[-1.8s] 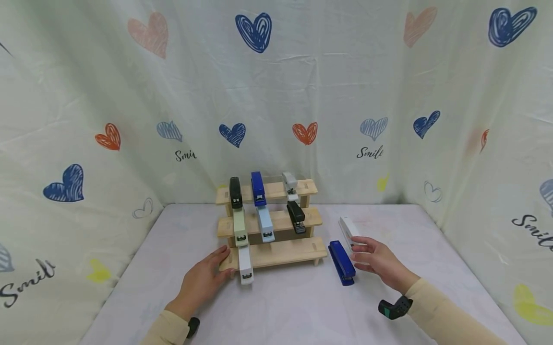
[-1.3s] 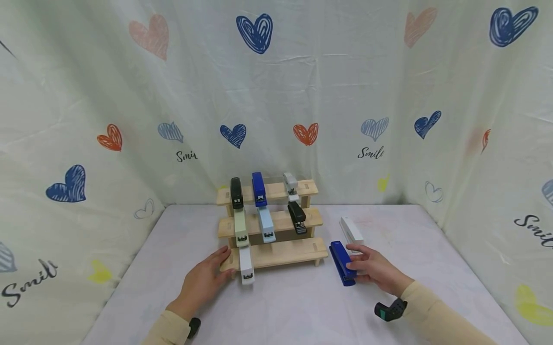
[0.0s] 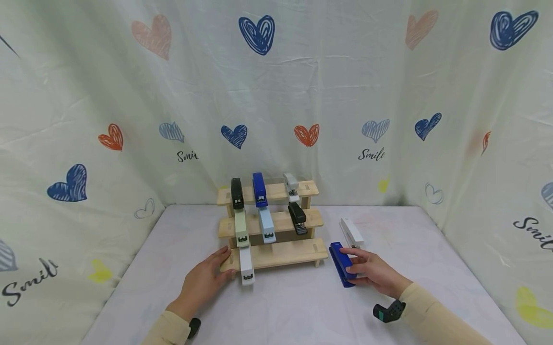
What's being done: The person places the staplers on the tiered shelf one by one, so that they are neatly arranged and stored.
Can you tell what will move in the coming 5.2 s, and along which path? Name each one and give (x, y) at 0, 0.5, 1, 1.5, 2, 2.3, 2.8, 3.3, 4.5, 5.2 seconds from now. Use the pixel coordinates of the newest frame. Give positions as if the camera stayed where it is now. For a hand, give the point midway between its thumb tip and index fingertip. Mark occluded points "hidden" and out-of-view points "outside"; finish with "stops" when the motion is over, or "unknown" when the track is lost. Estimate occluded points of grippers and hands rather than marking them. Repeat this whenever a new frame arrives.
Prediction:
dark blue stapler: (342, 264) (343, 264) (345, 264) (341, 259) (316, 264) (296, 265) (280, 260) (274, 262) stops
right hand: (343, 263) (343, 263) (345, 262) (340, 257) (315, 262) (294, 262) (276, 257) (271, 259) stops

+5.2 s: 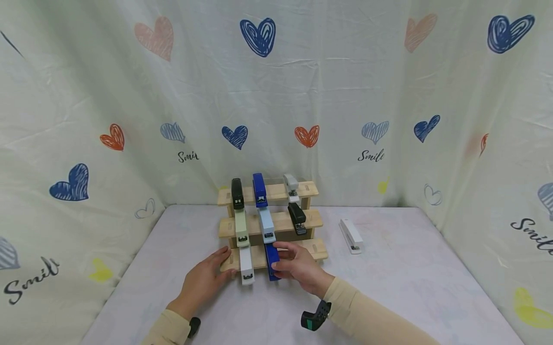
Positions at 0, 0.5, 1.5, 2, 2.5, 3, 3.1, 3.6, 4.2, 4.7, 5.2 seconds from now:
white stapler: (352, 236) (352, 236) (352, 236) (352, 235) (351, 235) (351, 235) (351, 235) (357, 237) (367, 243) (349, 246) (323, 253)
right hand: (270, 258) (270, 259) (359, 226) (356, 234) (350, 236) (351, 235) (351, 236) (357, 237) (366, 244) (349, 249) (323, 255)

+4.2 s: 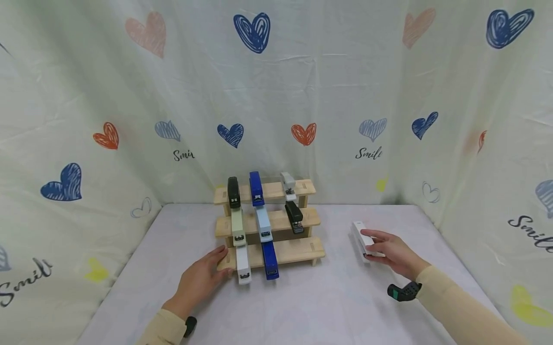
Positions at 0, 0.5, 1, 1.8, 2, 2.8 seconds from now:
white stapler: (364, 241) (345, 245) (320, 251) (303, 252) (303, 251) hidden
right hand: (363, 242) (346, 247) (320, 254) (301, 252) (300, 252) unknown

